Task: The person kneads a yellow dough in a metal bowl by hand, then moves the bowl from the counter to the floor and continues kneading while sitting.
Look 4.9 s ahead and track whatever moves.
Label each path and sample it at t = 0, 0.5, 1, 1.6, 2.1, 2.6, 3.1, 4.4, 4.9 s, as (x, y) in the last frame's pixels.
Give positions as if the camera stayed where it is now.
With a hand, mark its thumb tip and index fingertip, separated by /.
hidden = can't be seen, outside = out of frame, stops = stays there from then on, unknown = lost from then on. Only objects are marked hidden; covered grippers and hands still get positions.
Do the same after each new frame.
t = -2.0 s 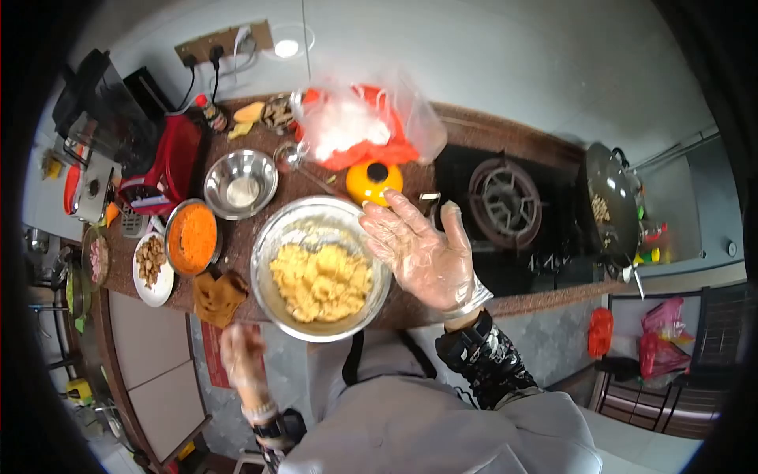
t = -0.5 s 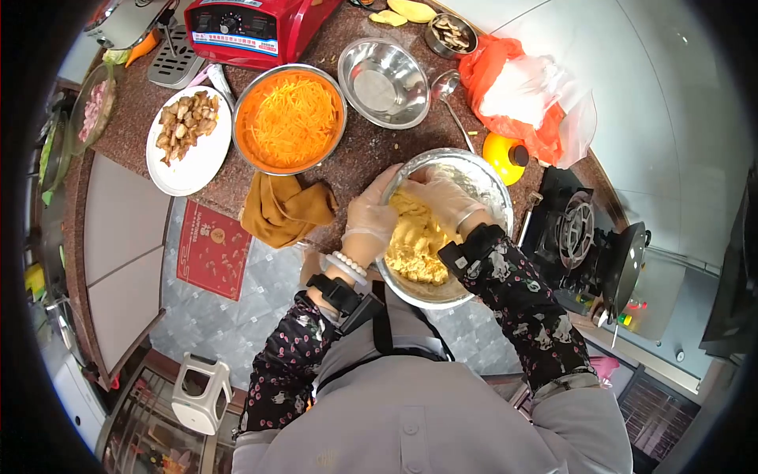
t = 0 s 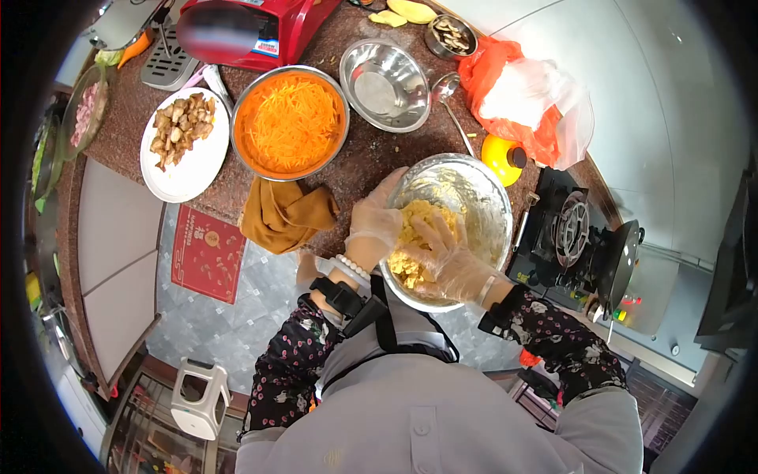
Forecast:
yellow dough: (420, 241) (421, 239) (418, 265) (448, 270) (491, 270) (541, 256) (480, 241) (480, 228) (475, 242)
left hand: (397, 211)/(404, 172) (398, 201)/(398, 172) (396, 201)/(389, 183) (403, 206)/(399, 182) (443, 292)/(454, 247) (509, 296)/(522, 266) (436, 260)/(448, 213) (445, 228)/(452, 202) (441, 266)/(450, 205)
right hand: (419, 283)/(404, 245) (410, 268)/(393, 223) (398, 243)/(382, 215) (447, 281)/(441, 242) (465, 278)/(478, 259) (523, 294)/(539, 267) (457, 256)/(472, 215) (470, 240)/(482, 214) (462, 264)/(472, 215)

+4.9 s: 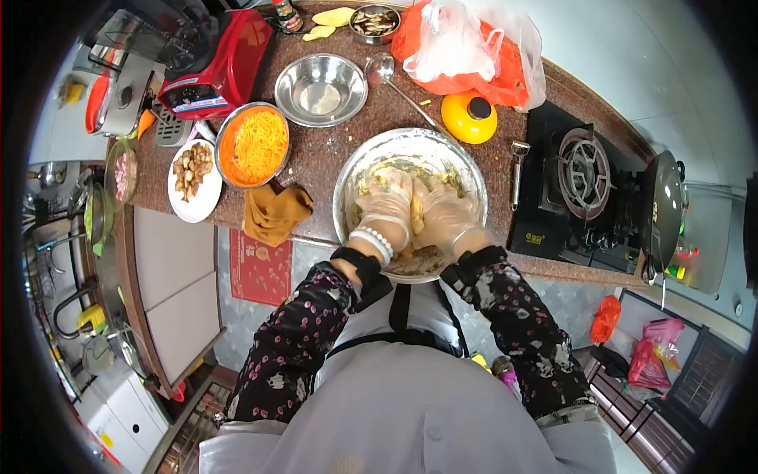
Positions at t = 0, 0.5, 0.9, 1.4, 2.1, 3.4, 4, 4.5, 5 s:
yellow dough: (415, 204) (404, 206) (407, 184) (403, 167) (388, 186) (388, 171) (404, 196) (407, 183) (372, 173)
large metal mixing bowl: (410, 205) (410, 205) (410, 205) (410, 205) (410, 205) (410, 205) (410, 205) (402, 186) (397, 182)
left hand: (407, 237)/(403, 175) (392, 211)/(398, 185) (394, 183)/(387, 146) (392, 155)/(395, 148) (387, 204)/(385, 201) (379, 196)/(379, 155) (398, 186)/(397, 162) (403, 131)/(387, 144) (411, 196)/(413, 182)
right hand: (420, 231)/(420, 179) (422, 215)/(406, 185) (396, 199)/(412, 170) (407, 135)/(404, 138) (406, 209)/(399, 188) (397, 198)/(407, 161) (402, 198)/(411, 196) (410, 145)/(417, 146) (417, 200)/(412, 186)

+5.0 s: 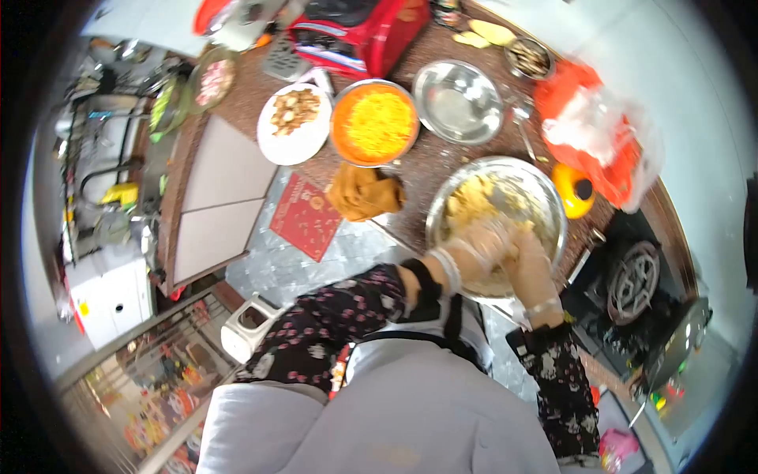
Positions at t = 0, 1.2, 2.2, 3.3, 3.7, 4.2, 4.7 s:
yellow dough: (478, 211) (524, 214) (523, 216) (513, 213) (511, 223) (500, 222) (508, 208)
large metal mixing bowl: (495, 229) (521, 221) (516, 219) (503, 219) (510, 235) stops
left hand: (501, 247)/(508, 236) (500, 200)/(494, 181) (510, 222)/(509, 206) (505, 198)/(505, 175) (497, 232)/(501, 216) (501, 230)/(501, 223) (490, 230)/(485, 212)
right hand: (506, 254)/(508, 241) (548, 234)/(544, 229) (536, 232)/(543, 221) (532, 170)/(519, 174) (520, 233)/(527, 226) (484, 259)/(486, 251) (526, 181)/(517, 177)

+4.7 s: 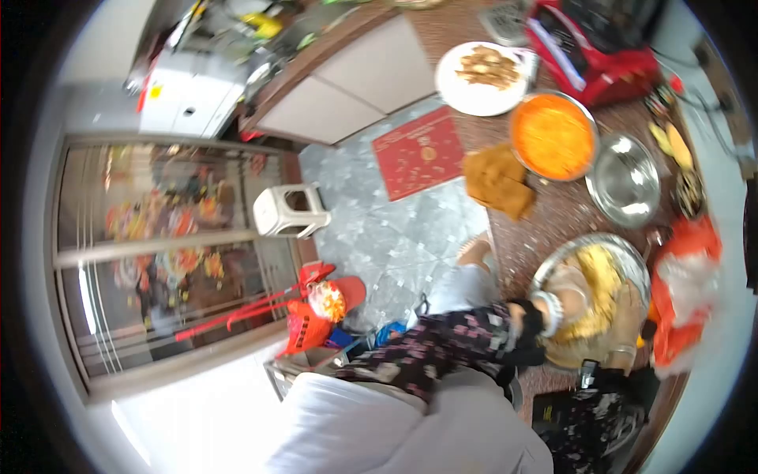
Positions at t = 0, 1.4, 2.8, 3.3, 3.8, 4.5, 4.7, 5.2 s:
yellow dough: (595, 294) (575, 322) (573, 309) (577, 330) (577, 316) (582, 314) (568, 323) (577, 326)
left hand: (568, 298)/(575, 281) (567, 317)/(581, 301) (612, 287)/(605, 292) (555, 326)/(573, 319) (550, 327)/(560, 321) (551, 319)/(574, 309) (559, 297)/(567, 274) (568, 319)/(591, 301)
right hand: (625, 286)/(620, 276) (585, 314)/(592, 305) (607, 322)/(603, 319) (558, 357)/(570, 353) (553, 342)/(557, 341) (556, 333)/(568, 325) (600, 337)/(597, 334) (592, 330)/(595, 327)

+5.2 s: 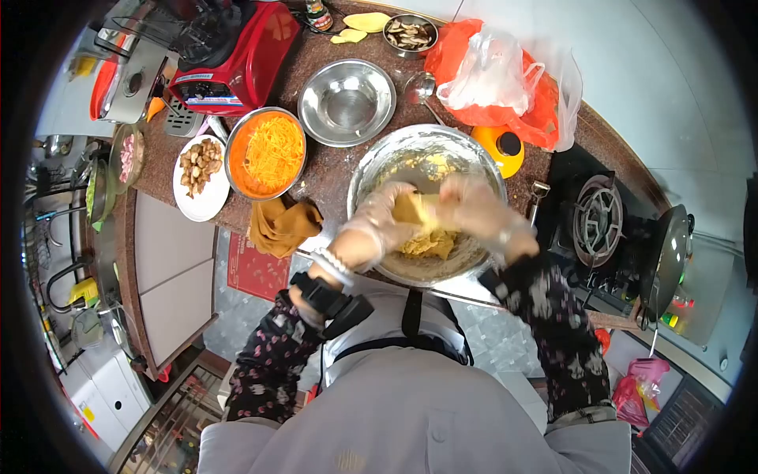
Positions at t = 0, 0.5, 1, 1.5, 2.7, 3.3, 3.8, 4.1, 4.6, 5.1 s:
yellow dough: (424, 220) (430, 208) (431, 204) (445, 245) (435, 215) (431, 226) (419, 219) (411, 251) (406, 215) (414, 218)
left hand: (411, 227)/(409, 194) (419, 233)/(416, 232) (418, 205)/(408, 207) (416, 232)/(406, 218) (421, 236)/(423, 221) (419, 220)/(422, 205) (394, 212)/(398, 208) (405, 236)/(406, 231) (406, 236)/(404, 224) (400, 218)/(401, 205)
right hand: (435, 207)/(440, 200) (437, 236)/(437, 229) (420, 213)/(423, 200) (464, 224)/(467, 217) (427, 239)/(433, 232) (427, 233)/(431, 222) (417, 167)/(420, 171) (413, 232)/(426, 223) (422, 235)/(420, 225) (412, 212)/(414, 205)

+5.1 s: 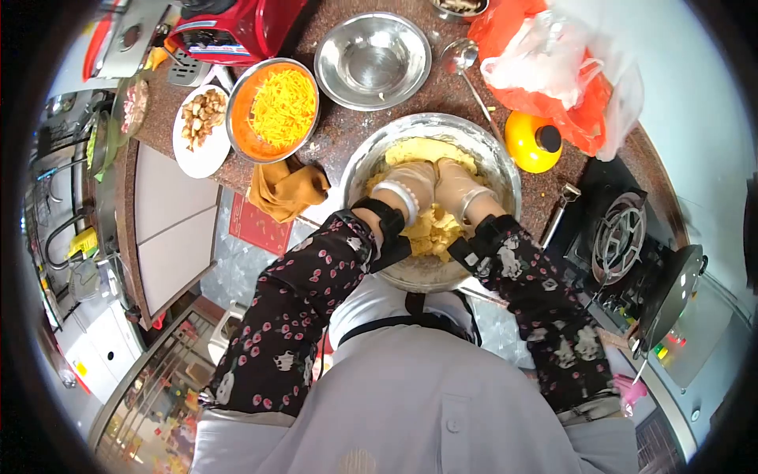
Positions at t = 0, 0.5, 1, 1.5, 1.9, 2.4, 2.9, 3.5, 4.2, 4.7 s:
yellow dough: (431, 199) (434, 214) (437, 201) (445, 195) (439, 172) (445, 198) (447, 192) (455, 252) (460, 185) (440, 183)
left hand: (416, 197)/(419, 182) (396, 231)/(394, 226) (427, 190)/(404, 162) (446, 223)/(448, 204) (429, 200)/(431, 181) (434, 203)/(432, 186) (423, 164)/(415, 150) (446, 237)/(445, 229) (457, 195)/(456, 185) (402, 192)/(398, 187)
right hand: (430, 192)/(434, 184) (456, 156)/(459, 160) (414, 148)/(415, 143) (459, 215)/(463, 201) (452, 205)/(455, 187) (456, 197)/(453, 186) (480, 142)/(482, 151) (473, 244)/(479, 232) (459, 178)/(460, 158) (457, 139)/(462, 132)

